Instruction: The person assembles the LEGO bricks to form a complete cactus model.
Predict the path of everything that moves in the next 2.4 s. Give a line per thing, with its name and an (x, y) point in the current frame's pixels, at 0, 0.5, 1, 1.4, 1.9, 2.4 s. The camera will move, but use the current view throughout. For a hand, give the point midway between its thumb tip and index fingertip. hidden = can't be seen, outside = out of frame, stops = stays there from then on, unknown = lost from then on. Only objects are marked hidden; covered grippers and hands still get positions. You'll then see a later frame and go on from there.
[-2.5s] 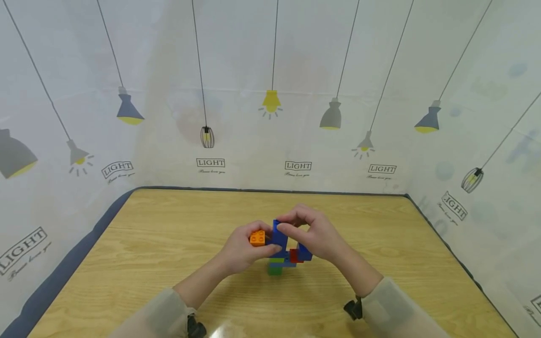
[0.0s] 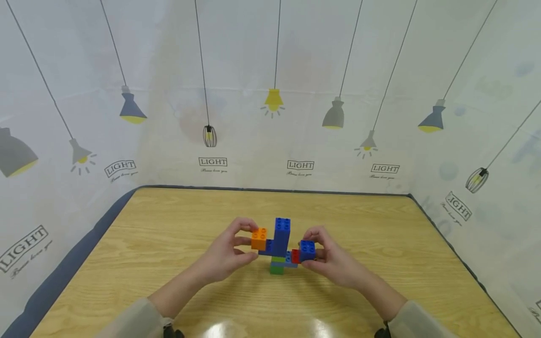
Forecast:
multicolored LEGO cactus model: (281, 250) (282, 246) (285, 240) stops
left hand: (259, 238) (262, 231) (265, 224) (268, 221) stops
right hand: (304, 245) (304, 241) (307, 237) stops

